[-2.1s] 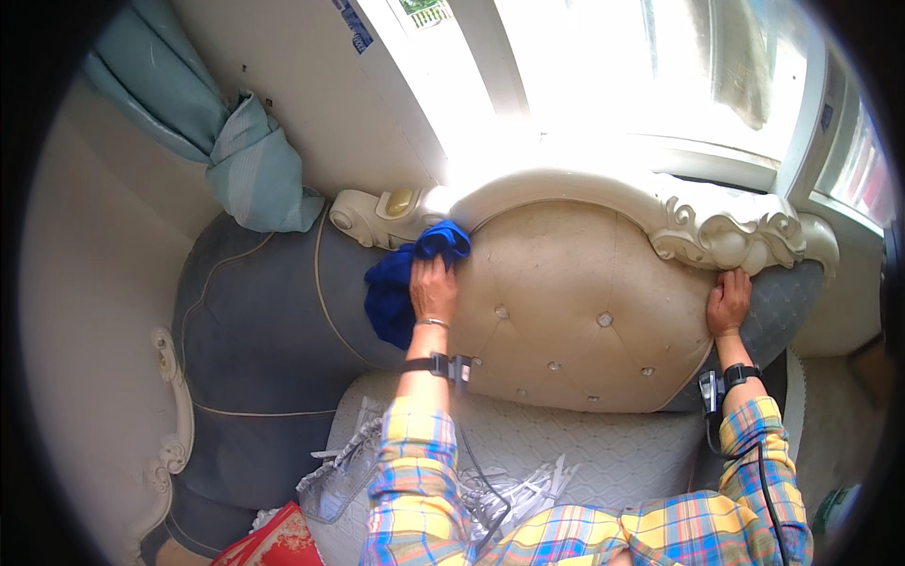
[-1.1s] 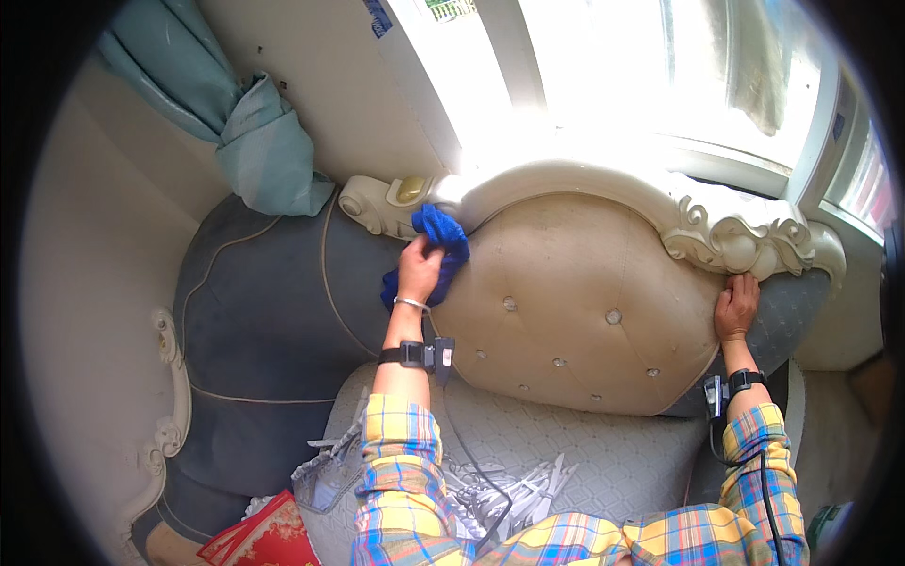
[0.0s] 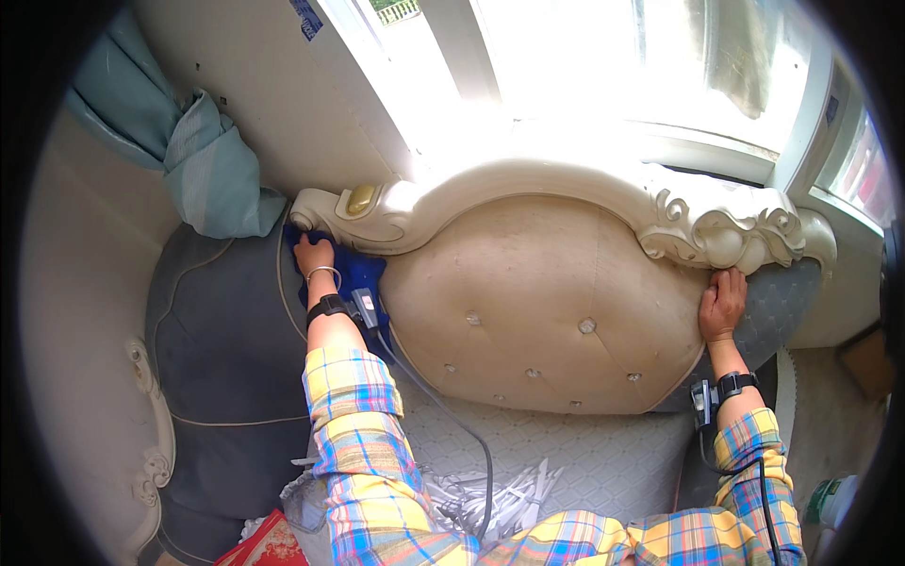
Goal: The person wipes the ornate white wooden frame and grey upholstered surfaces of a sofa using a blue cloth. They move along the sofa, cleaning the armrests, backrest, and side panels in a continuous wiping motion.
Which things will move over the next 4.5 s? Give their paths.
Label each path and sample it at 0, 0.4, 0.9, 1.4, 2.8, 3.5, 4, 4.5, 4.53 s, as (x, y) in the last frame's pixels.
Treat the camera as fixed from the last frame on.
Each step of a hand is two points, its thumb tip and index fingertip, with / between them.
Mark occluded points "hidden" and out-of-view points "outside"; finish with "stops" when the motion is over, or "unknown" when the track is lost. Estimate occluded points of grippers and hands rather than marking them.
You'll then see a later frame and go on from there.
blue cloth: (346, 272) (364, 293) (364, 264) (361, 287) (381, 285) (397, 264) (343, 282) (383, 245) (382, 252)
left hand: (318, 242)/(305, 229) (344, 266)/(338, 249) (340, 225)/(326, 214) (397, 240)/(374, 225) (378, 254)/(368, 250) (450, 248)/(440, 229) (380, 256)/(370, 255) (422, 184)/(400, 177) (422, 186)/(401, 179)

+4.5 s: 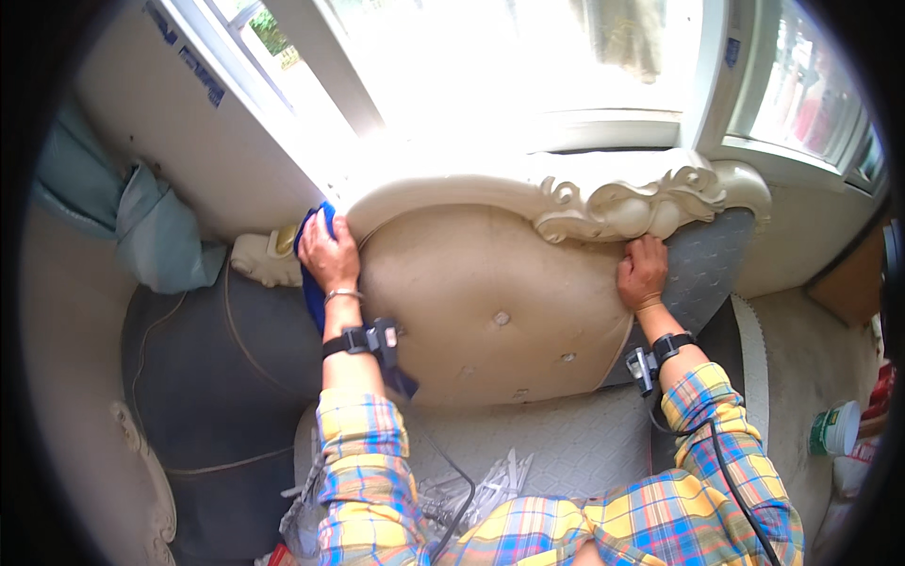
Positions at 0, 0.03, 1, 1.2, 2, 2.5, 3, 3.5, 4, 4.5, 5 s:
blue cloth: (314, 276) (314, 283) (390, 222) (441, 220) (490, 228) (490, 228) (490, 228) (490, 228) (520, 233) (597, 232) (580, 199)
left hand: (337, 215)/(319, 211) (338, 216)/(320, 213) (490, 139)/(485, 154) (569, 153)/(558, 150) (460, 287)/(433, 236) (467, 250)/(441, 209) (461, 259)/(413, 225) (456, 260)/(424, 231) stops
right hand: (628, 258)/(630, 253) (628, 258)/(630, 253) (618, 260)/(624, 255) (618, 260)/(622, 252) (629, 259)/(633, 254) (642, 250)/(643, 246) (635, 257)/(637, 254) (515, 258)/(514, 213) (516, 206)/(516, 156) (597, 171)/(579, 142) (524, 202)/(522, 156)

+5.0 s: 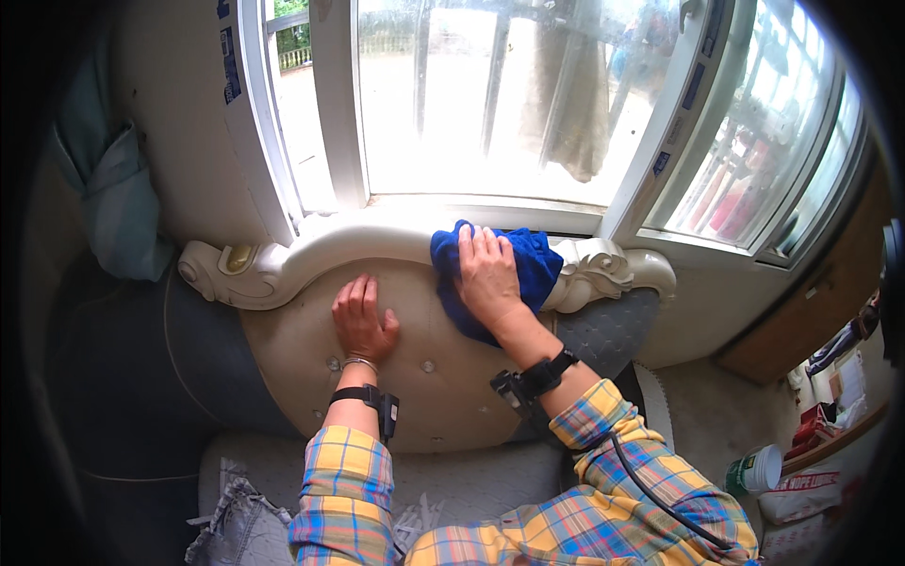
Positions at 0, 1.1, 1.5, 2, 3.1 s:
blue cloth: (506, 272) (530, 289) (537, 320) (410, 271) (432, 363)
left hand: (388, 313)/(374, 278) (386, 312)/(373, 278) (385, 313)/(372, 280) (388, 311)/(364, 284) (366, 396)/(393, 361)
right hand: (460, 268)/(467, 229) (486, 246)/(504, 249) (491, 322)/(494, 312) (375, 309)/(367, 277) (430, 378)/(427, 350)

